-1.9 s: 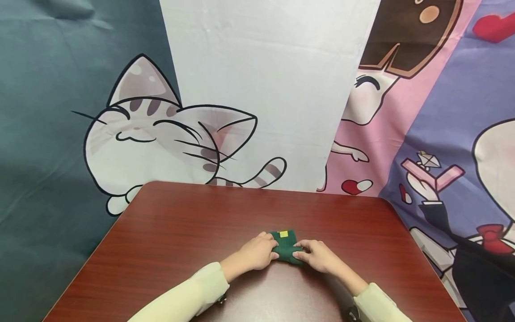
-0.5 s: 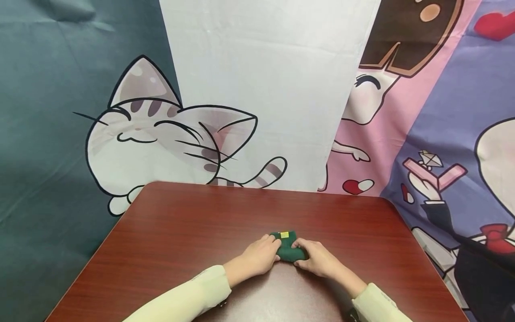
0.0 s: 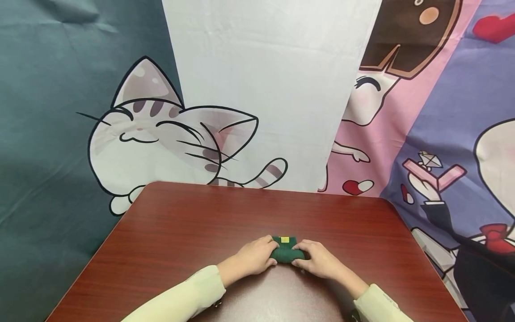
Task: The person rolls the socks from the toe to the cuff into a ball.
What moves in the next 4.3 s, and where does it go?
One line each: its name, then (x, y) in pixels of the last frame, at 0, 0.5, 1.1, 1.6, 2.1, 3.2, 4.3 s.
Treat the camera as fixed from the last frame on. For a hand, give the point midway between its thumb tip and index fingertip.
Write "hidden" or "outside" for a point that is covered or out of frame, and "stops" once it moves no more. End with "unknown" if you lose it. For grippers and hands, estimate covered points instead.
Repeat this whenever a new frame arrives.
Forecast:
pair of green socks with yellow tabs: (286, 251) (286, 251) (286, 250) (285, 252) (284, 252) (283, 249) (279, 244)
left hand: (278, 258) (276, 255) (275, 257) (275, 257) (274, 254) (274, 250) (273, 244)
right hand: (291, 260) (290, 256) (290, 256) (289, 256) (288, 252) stops

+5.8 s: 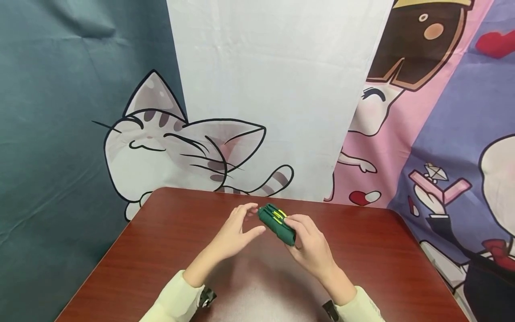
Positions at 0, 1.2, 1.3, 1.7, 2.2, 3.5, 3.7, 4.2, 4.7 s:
pair of green socks with yellow tabs: (278, 224) (273, 233) (273, 232) (272, 236) (273, 242) (276, 248) (276, 245) (275, 235) (274, 242)
left hand: (260, 217) (271, 227) (271, 227) (271, 232) (273, 237) (279, 247) (276, 243) (267, 233) (270, 247)
right hand: (284, 228) (277, 248) (280, 249) (283, 247) (284, 244) (287, 245) (289, 240) (289, 225) (278, 223)

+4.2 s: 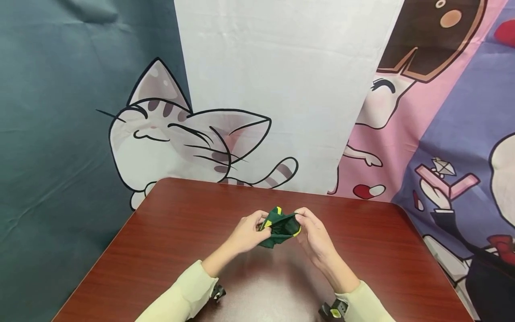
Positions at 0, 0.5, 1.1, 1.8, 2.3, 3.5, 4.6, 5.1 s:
pair of green socks with yellow tabs: (279, 228) (278, 235) (281, 220) (275, 216) (272, 215) (269, 211) (281, 204) (282, 207)
left hand: (271, 226) (274, 239) (278, 217) (271, 208) (269, 208) (265, 205) (275, 203) (277, 204)
right hand: (294, 219) (283, 216) (277, 207) (276, 211) (284, 209) (280, 231) (291, 225) (296, 209)

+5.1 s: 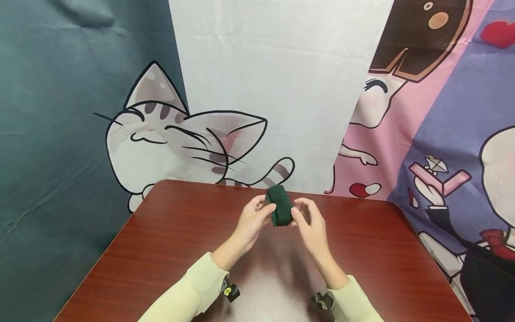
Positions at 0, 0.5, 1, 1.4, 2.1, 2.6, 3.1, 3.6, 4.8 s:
pair of green socks with yellow tabs: (279, 206) (282, 219) (280, 223) (279, 225) (278, 229) (277, 236) (275, 239) (275, 244) (275, 245)
left hand: (274, 203) (276, 214) (276, 219) (274, 222) (273, 227) (273, 232) (272, 236) (271, 241) (268, 234)
right hand: (293, 208) (289, 212) (287, 216) (285, 219) (283, 223) (282, 228) (280, 232) (278, 237) (286, 237)

